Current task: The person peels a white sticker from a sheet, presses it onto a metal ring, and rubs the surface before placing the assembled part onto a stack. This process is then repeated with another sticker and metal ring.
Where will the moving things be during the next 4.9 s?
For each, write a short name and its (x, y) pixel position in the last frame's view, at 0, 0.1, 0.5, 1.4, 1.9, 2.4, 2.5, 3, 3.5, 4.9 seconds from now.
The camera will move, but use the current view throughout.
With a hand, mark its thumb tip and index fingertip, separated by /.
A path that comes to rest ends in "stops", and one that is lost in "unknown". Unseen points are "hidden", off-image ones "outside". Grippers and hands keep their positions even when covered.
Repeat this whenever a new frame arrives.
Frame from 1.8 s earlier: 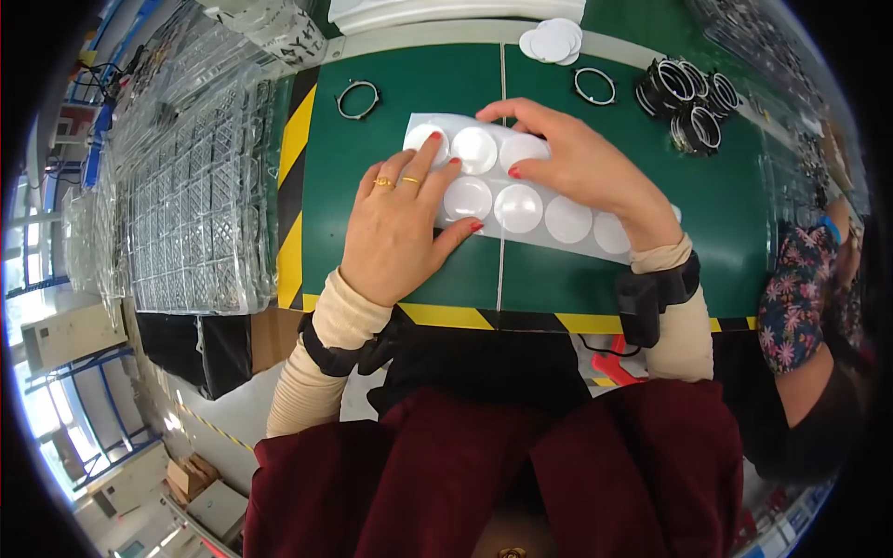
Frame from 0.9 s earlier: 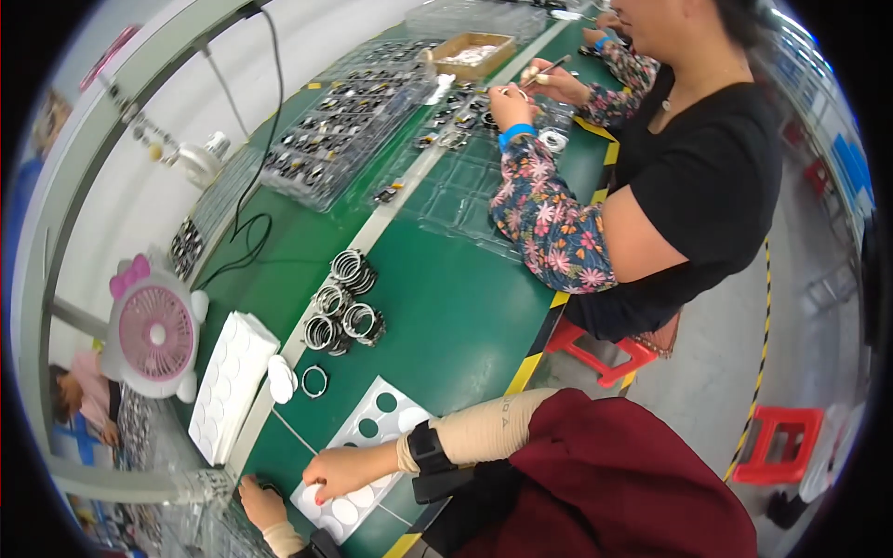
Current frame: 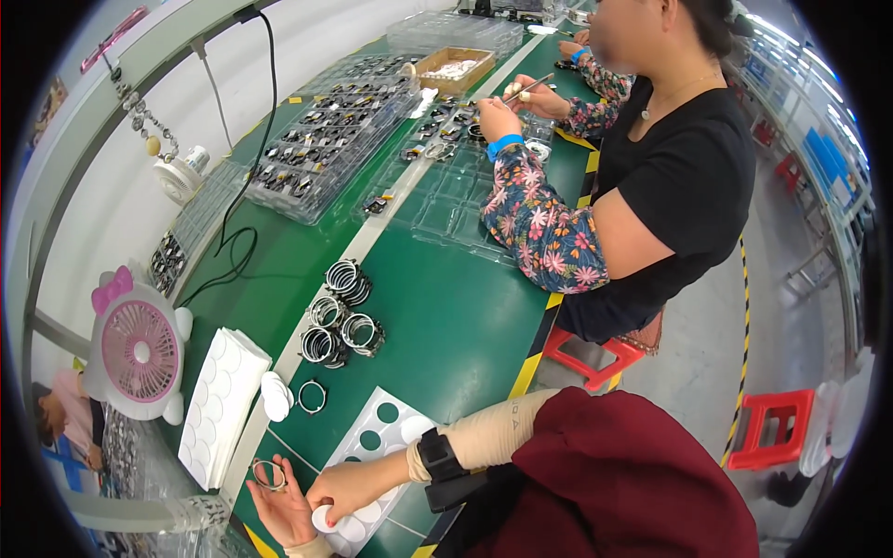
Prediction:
dark metal watch-case ring: (268, 474) (270, 474) (270, 481) (286, 474) (292, 471) (298, 472) stops
round white sticker: (325, 518) (324, 518) (266, 477) (281, 461) (291, 468) (304, 460) stops
left hand: (249, 482)/(257, 459) (247, 482)/(259, 459) (252, 485)/(267, 460) (258, 481)/(273, 457) (272, 472)/(286, 451) (274, 466)/(296, 450) (275, 465)/(298, 449) (276, 464)/(298, 450) (276, 466)/(296, 453) (278, 466)/(292, 457)
right hand: (334, 522)/(331, 510) (334, 521)/(332, 510) (278, 487)/(285, 472) (283, 466)/(292, 455) (295, 466)/(304, 462) (300, 461)/(292, 438) (301, 461)/(293, 438) (303, 461)/(298, 444) (303, 468)/(292, 453) (304, 458)/(285, 445)

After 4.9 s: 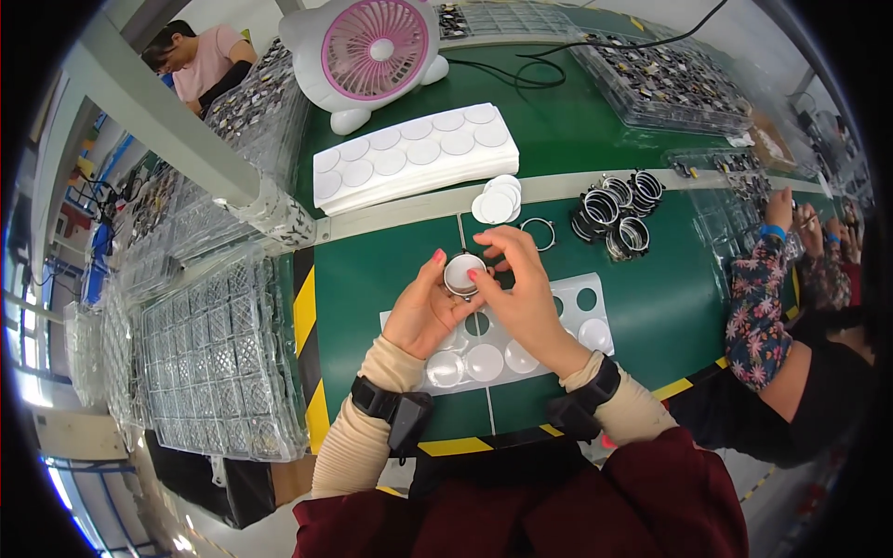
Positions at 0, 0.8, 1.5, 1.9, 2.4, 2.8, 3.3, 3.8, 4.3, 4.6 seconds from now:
dark metal watch-case ring: (465, 276) (481, 291) (518, 249) (512, 253) (521, 251) (579, 231) (646, 224) (637, 230) stops
dark metal watch-case ring: (537, 234) (537, 234) (537, 234) (514, 257) (522, 254) (579, 234) (644, 226) hidden hidden hidden
silver metal watch-case ring: hidden hidden hidden hidden (619, 319) (619, 319) (619, 319) (621, 318) (507, 255) (498, 271)
left hand: (436, 254)/(459, 260) (454, 263)/(482, 275) (447, 254)/(478, 251) (438, 251)/(468, 247) (438, 251)/(465, 250) (435, 254)/(463, 249) (432, 255)/(460, 250) (435, 255)/(460, 253) (404, 238)/(421, 243) (377, 240)/(392, 244)
right hand: (480, 272)/(478, 246) (483, 299)/(481, 268) (516, 264)/(520, 243) (517, 268)/(524, 245) (521, 272)/(528, 247) (572, 261)/(582, 224) (640, 240)/(655, 209) (634, 329)/(642, 315) (517, 280)/(519, 267) (463, 319)/(473, 299)

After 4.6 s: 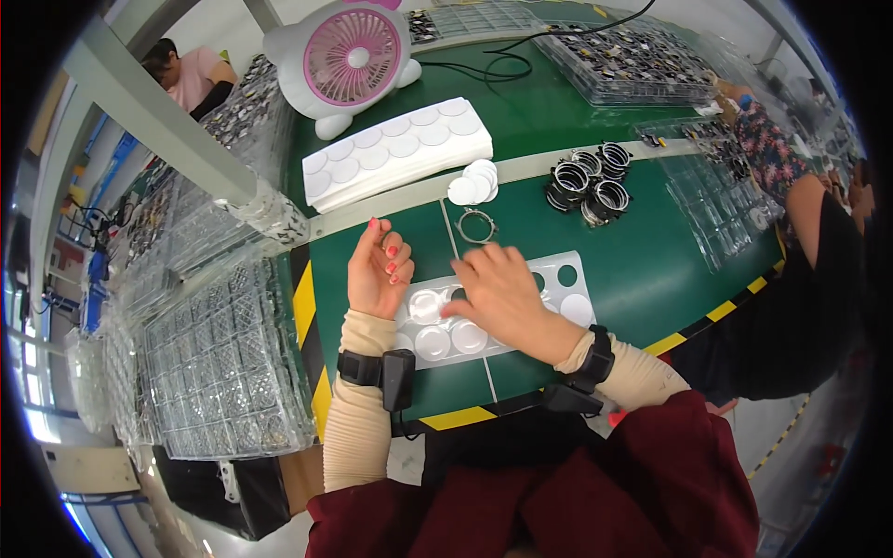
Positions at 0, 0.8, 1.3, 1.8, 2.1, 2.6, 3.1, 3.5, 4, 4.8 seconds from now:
sheet of round white stickers: (483, 311) (510, 352) (506, 324) stops
silver metal watch-case ring: (476, 226) (476, 226) (476, 226) (444, 232) (462, 239) (465, 255) (470, 258) stops
round white sticker: (424, 306) (483, 323) (510, 349) (481, 251) (495, 209) (470, 246) (470, 253) stops
left hand: (372, 224)/(385, 227) (442, 308)/(431, 308) (418, 283)/(414, 265) (434, 227)/(432, 213) (449, 233)/(471, 230) (434, 232)/(472, 236) (442, 234)/(474, 238) (444, 234)/(473, 239) (442, 234)/(469, 238) (446, 236)/(475, 244)
right hand: (458, 292)/(465, 272) (481, 330)/(447, 301) (513, 345)/(509, 331) (484, 258)/(479, 255) (496, 204)/(490, 209) (475, 243)/(476, 247) (472, 253)/(484, 234) (467, 252)/(475, 233) (459, 257)/(454, 246) (464, 262)/(459, 242)

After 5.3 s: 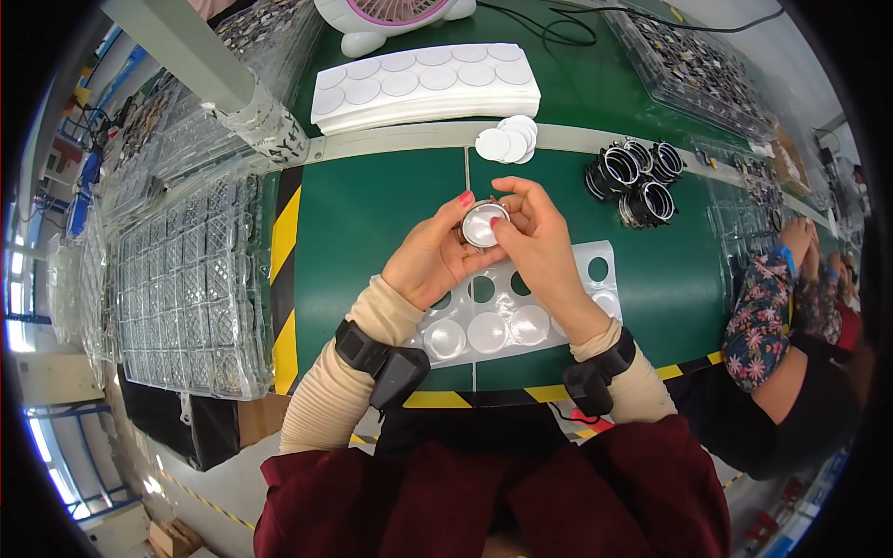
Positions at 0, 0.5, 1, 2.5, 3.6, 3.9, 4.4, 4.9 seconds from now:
silver metal watch-case ring: (486, 225) (465, 188) (483, 196) (485, 216) (455, 224) (441, 213) (422, 207) (408, 224)
round white sticker: (486, 225) (513, 136) hidden hidden hidden hidden hidden hidden
left hand: (461, 191)/(490, 204) (436, 183)/(454, 188) (463, 194)/(491, 184) (452, 189)/(488, 193) (437, 179)/(483, 192) (408, 173)/(459, 186) (401, 167)/(441, 182) (431, 172)/(436, 189)
right hand: (494, 227)/(491, 192) (519, 151)/(521, 135) (481, 191)/(482, 167) (505, 209)/(479, 184) (474, 228)/(469, 225) (484, 197)/(479, 195) (528, 179)/(524, 174) (530, 160)/(531, 138)

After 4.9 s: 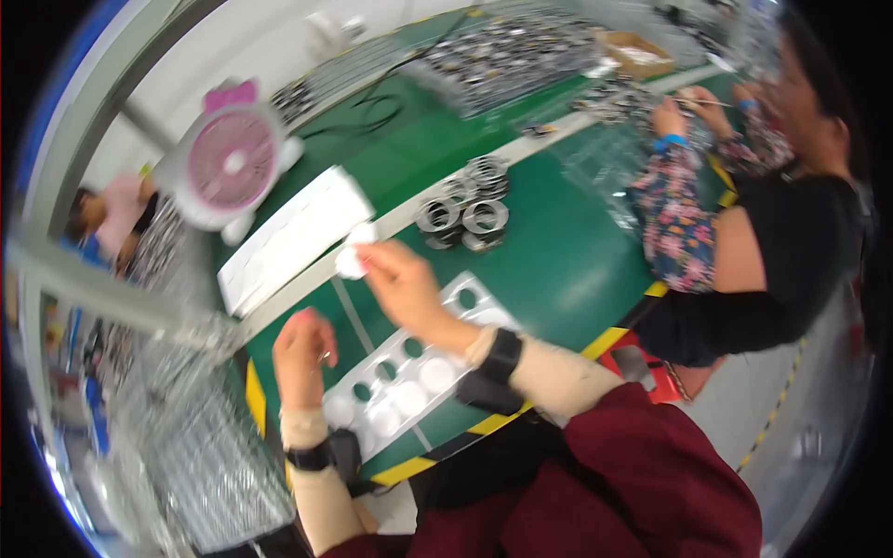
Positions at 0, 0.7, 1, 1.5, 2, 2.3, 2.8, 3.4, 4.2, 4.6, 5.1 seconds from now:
sheet of round white stickers: (416, 370) (416, 370) (416, 370) (416, 352) (410, 342) (418, 365) (382, 387) stops
silver metal watch-case ring: (321, 354) hidden hidden hidden hidden hidden (282, 331) (339, 325) (353, 312) (359, 315) (366, 326)
round white sticker: hidden hidden hidden hidden (342, 363) (349, 377) (337, 360) (371, 299) (372, 293) (364, 316) (367, 322)
left hand: (315, 312)/(327, 320) (346, 256)/(342, 245) (362, 265)/(365, 245) (324, 270)/(318, 258) (320, 353)/(335, 367) (331, 354)/(341, 369) (279, 315)/(288, 305) (327, 322)/(325, 313) (334, 315)/(362, 301) (321, 313)/(362, 304) (333, 312)/(364, 310)
right hand: (372, 262)/(363, 246) (383, 256)/(376, 241) (381, 254)/(366, 248) (376, 357)/(371, 338) (385, 341)/(386, 320) (354, 376)/(343, 355) (346, 372)/(340, 361) (369, 299)/(370, 299) (373, 292)/(370, 293) (368, 314)/(367, 316) (366, 322)/(368, 300)

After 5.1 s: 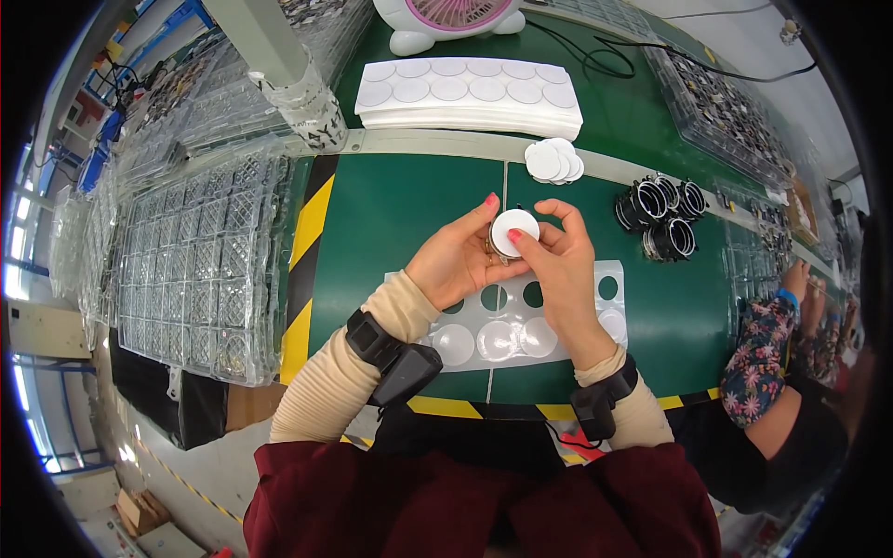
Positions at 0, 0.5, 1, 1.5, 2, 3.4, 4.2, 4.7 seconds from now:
silver metal watch-case ring: (511, 236) (511, 238) (510, 239) (512, 245) (507, 235) (490, 194) (489, 196) (518, 225)
round white sticker: (515, 233) (513, 236) (509, 237) (512, 245) (506, 235) (491, 188) (545, 163) (552, 165)
left hand: (487, 196)/(519, 218) (488, 197)/(516, 221) (489, 198)/(519, 222) (495, 202)/(524, 222) (487, 195)/(514, 217) (481, 196)/(495, 208) (471, 191)/(485, 202) (496, 214)/(520, 229)
right hand: (518, 233)/(530, 212) (514, 239)/(529, 220) (510, 240)/(521, 222) (503, 234)/(504, 222) (504, 254)/(503, 218) (514, 183)/(510, 163) (560, 158)/(564, 140) (538, 241)/(549, 207)

